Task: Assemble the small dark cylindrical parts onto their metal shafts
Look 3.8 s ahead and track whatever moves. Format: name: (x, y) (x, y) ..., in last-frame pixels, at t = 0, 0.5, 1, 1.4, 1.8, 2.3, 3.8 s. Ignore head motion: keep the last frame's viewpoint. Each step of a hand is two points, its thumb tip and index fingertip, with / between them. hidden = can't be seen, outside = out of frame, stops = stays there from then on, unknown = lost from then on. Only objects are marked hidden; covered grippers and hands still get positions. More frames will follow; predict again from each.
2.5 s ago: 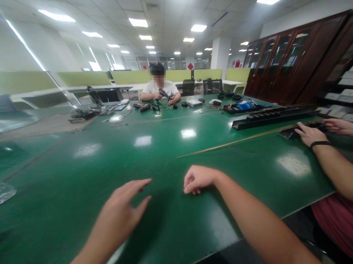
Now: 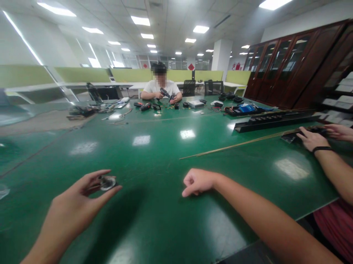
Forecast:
dark and silver cylindrical part with metal shaft: hidden (172, 185) (175, 187) (175, 189) (176, 189) (177, 191) (172, 188)
right hand: (183, 199)/(194, 192) (187, 197)/(197, 191) (186, 194)/(189, 185) (187, 195)/(182, 183) (186, 191)/(182, 186) (186, 194)/(183, 190) (187, 190)/(187, 185)

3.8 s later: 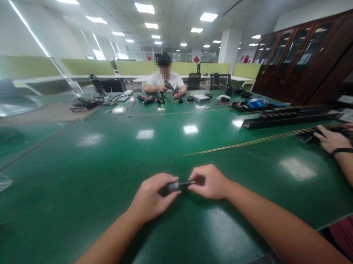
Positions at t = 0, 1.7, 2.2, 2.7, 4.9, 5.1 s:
right hand: (190, 189)/(191, 185) (191, 189)/(193, 185) (190, 191)/(192, 187) (189, 194)/(190, 189) (190, 205)/(186, 195) (190, 203)/(187, 193)

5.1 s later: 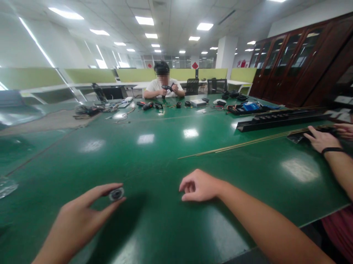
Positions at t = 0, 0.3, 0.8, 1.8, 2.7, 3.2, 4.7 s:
right hand: (182, 203)/(180, 195) (183, 197)/(186, 191) (183, 199)/(181, 186) (183, 192)/(179, 187) (184, 192)/(181, 189) (183, 193)/(182, 189) (184, 190)/(186, 187)

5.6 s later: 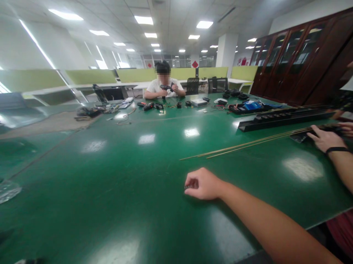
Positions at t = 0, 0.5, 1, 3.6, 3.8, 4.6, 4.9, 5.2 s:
dark and silver cylindrical part with metal shaft: hidden hidden hidden (153, 187) (172, 185) (173, 194) stops

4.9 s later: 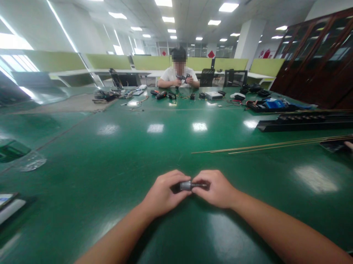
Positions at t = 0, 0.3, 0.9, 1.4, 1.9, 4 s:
dark and silver cylindrical part with metal shaft: (186, 186) (185, 185) (183, 184) (183, 183) (182, 182) outside
left hand: (189, 191)/(193, 182) (189, 190)/(191, 182) (187, 188)/(189, 180) (187, 187)/(188, 179) (186, 186)/(187, 178) (122, 199)/(113, 187)

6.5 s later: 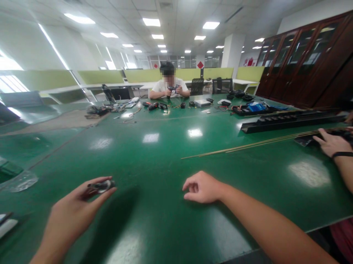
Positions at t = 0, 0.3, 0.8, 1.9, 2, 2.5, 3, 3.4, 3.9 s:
dark and silver cylindrical part with metal shaft: (103, 186) (177, 169) (180, 177) (178, 176) (178, 176) (176, 174) (175, 180) stops
left hand: (115, 185)/(109, 179) (182, 174)/(180, 166) (183, 181)/(183, 168) (178, 180)/(182, 169) (178, 180)/(181, 167) (177, 179)/(177, 172) (178, 185)/(178, 177) stops
right hand: (185, 199)/(184, 193) (189, 190)/(194, 184) (190, 190)/(189, 184) (183, 186)/(187, 183) (184, 182)/(185, 178) (187, 184)/(183, 172) (186, 185)/(182, 173) (185, 186)/(183, 182) (185, 185)/(183, 182)

